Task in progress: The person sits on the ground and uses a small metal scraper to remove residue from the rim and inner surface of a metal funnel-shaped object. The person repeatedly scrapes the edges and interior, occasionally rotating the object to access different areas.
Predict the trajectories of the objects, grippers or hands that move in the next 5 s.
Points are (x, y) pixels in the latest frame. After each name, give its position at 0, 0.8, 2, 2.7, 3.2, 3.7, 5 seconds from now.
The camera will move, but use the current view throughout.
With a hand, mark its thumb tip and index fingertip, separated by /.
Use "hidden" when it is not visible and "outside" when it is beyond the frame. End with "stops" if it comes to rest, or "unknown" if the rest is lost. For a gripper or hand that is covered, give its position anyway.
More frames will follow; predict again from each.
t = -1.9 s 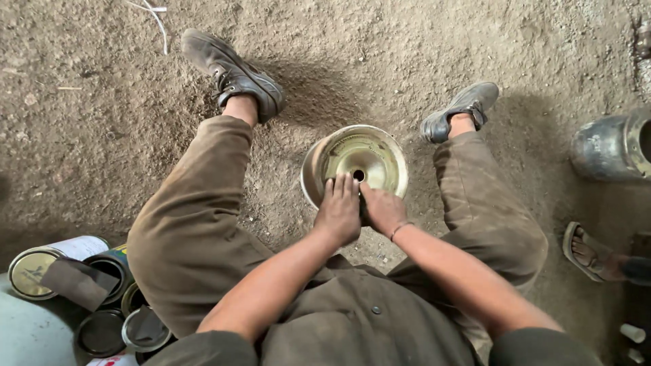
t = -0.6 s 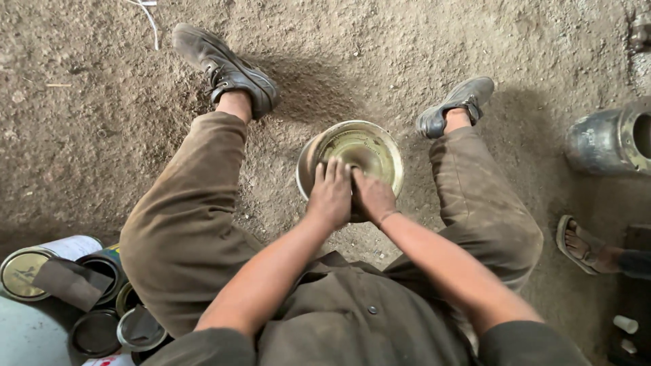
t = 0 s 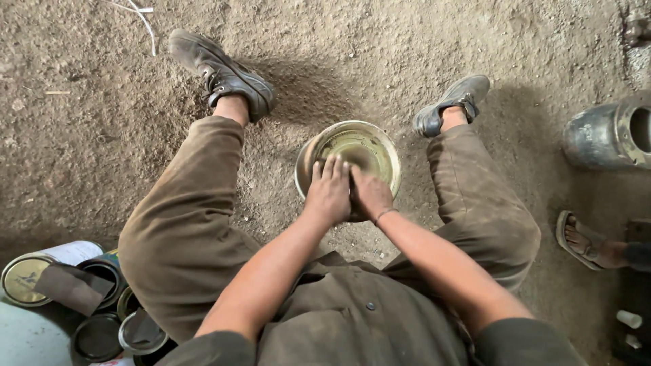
right hand: (354, 183)/(353, 173) (348, 189)/(354, 172) (348, 178)/(351, 169) (347, 176)/(348, 169) (349, 174)/(348, 165) (339, 187)/(347, 165) (340, 193)/(345, 170)

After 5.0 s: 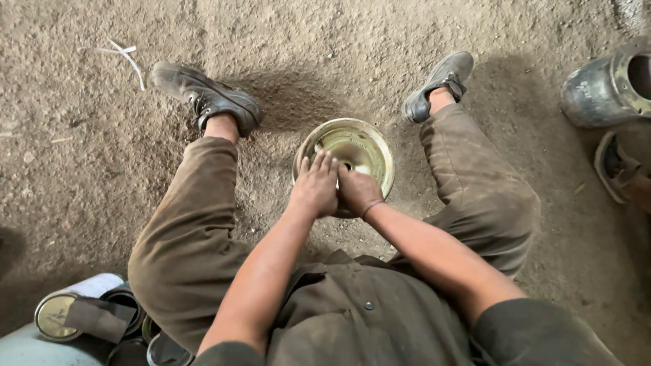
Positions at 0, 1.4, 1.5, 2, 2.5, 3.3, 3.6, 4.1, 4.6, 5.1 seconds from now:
thin flat metal scraper: (340, 179) (349, 151) (349, 149) (346, 164) (347, 172) (354, 181) (352, 179) (357, 184) (358, 184) (357, 177)
left hand: (338, 194)/(333, 157) (296, 223)/(284, 216) (298, 223)/(284, 217) (301, 223)/(288, 210) stops
right hand: (339, 191)/(340, 168) (345, 149)/(346, 151) (346, 151)/(343, 150) (344, 166)/(343, 165) (346, 175)/(344, 174) (354, 181)/(350, 179) (351, 179)/(349, 178) (356, 186)/(354, 184) (355, 185)/(353, 184) (356, 179)/(351, 178)

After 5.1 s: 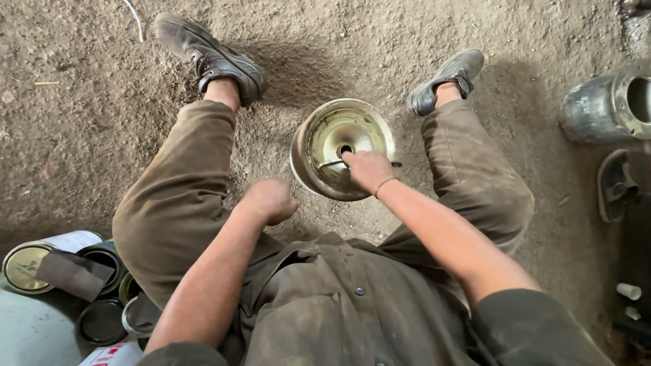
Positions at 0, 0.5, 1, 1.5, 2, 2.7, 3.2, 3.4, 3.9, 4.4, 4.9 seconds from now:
thin flat metal scraper: (355, 162) (350, 153) (348, 155) (352, 162) (355, 167) (340, 180) (339, 180) (336, 175) (331, 168) (332, 186) (326, 187)
right hand: (354, 164)/(350, 162) (351, 159)/(345, 157) (348, 157)/(343, 156) (351, 161)/(345, 160) (351, 167)/(346, 166) (342, 184)/(337, 173) (338, 185)/(334, 175) (337, 180)/(334, 173) (331, 174)/(332, 170) (332, 187)/(331, 179) (327, 187)/(326, 174)

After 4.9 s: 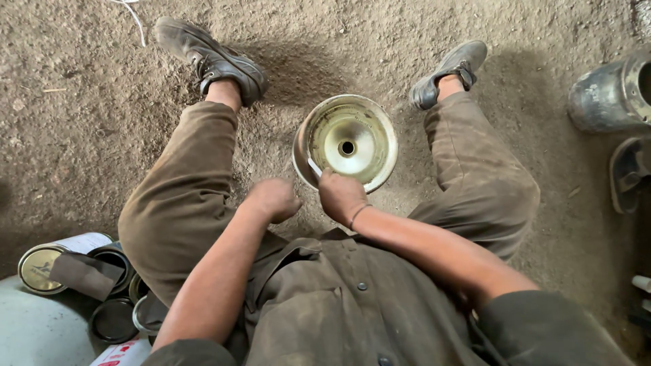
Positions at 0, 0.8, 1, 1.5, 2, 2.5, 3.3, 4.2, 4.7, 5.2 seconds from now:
round metal vessel with funnel-shaped top: (347, 145) (347, 145) (347, 145) (347, 145) (347, 145) (347, 145) (347, 145) (347, 145) (338, 134) (331, 118)
thin flat metal scraper: (330, 184) (328, 183) (327, 180) (340, 196) (340, 193) (330, 183) (330, 181) (404, 157) (392, 150) (399, 123)
left hand: (300, 201)/(288, 185) (300, 202)/(288, 189) (300, 201)/(288, 185) (299, 200)/(287, 184) (300, 201)/(288, 185) (302, 202)/(288, 190) (301, 201)/(289, 189) (300, 192)/(287, 177) (309, 141)/(286, 128) (304, 149)/(284, 141)
right hand: (330, 183)/(329, 171) (329, 187)/(330, 174) (329, 184)/(330, 171) (343, 199)/(341, 189) (340, 195)/(338, 184) (337, 187)/(335, 175) (333, 185)/(332, 173) (393, 148)/(406, 144) (384, 137)/(384, 134) (390, 106)/(384, 116)

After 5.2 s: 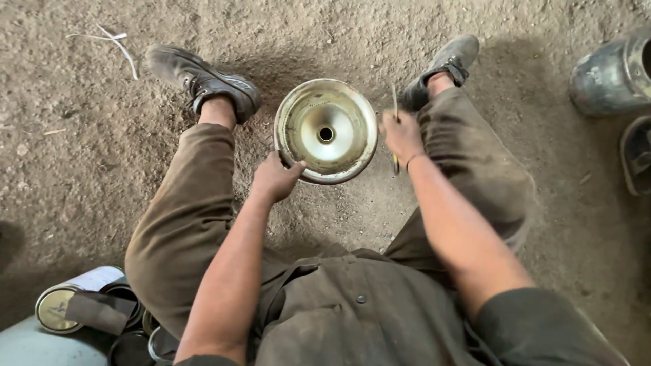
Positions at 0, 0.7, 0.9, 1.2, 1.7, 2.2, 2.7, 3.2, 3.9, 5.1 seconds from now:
thin flat metal scraper: (396, 128) (378, 157) (377, 159) (378, 152) (396, 115) (399, 141) (395, 164) (398, 127) (397, 149) (383, 173)
left hand: (302, 165)/(281, 158) (291, 154)/(277, 147) (290, 129)/(268, 119) (289, 129)/(268, 120) (290, 160)/(284, 161) (295, 144)/(281, 144) (293, 142)/(279, 144) (248, 120)/(232, 107) (205, 113)/(199, 111) (221, 124)/(212, 122)
right hand: (384, 113)/(380, 122) (370, 151)/(372, 149) (370, 149)/(367, 156) (371, 145)/(374, 154) (392, 117)/(395, 119) (398, 143)/(401, 145) (398, 165)/(398, 164) (397, 134)/(398, 133) (399, 151)/(396, 148) (387, 172)/(385, 169)

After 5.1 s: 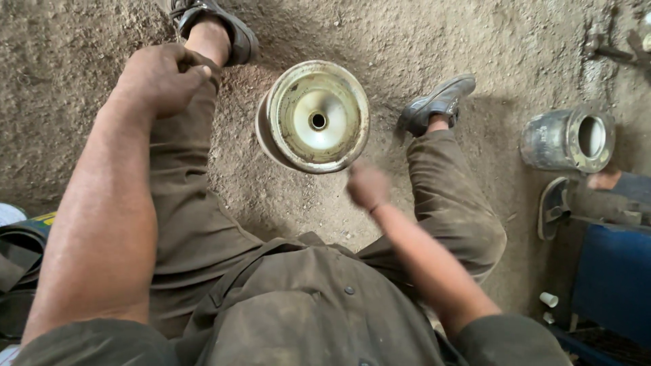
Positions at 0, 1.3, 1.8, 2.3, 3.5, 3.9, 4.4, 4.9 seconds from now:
thin flat metal scraper: (355, 172) (341, 173) (349, 209) (360, 193) (409, 183) (385, 104) (365, 114) (363, 134)
left hand: (205, 73)/(193, 66) (227, 98)/(220, 89) (295, 214)/(290, 197) (83, 151)/(72, 120) (164, 111)/(167, 118) (188, 60)/(170, 61) (352, 106)/(341, 105) (332, 124)/(330, 125)
right hand: (359, 172)/(358, 168) (339, 168)/(336, 166) (347, 223)/(344, 209) (358, 216)/(351, 198) (406, 200)/(395, 190) (386, 105)/(388, 105) (368, 116)/(367, 114) (363, 134)/(365, 134)

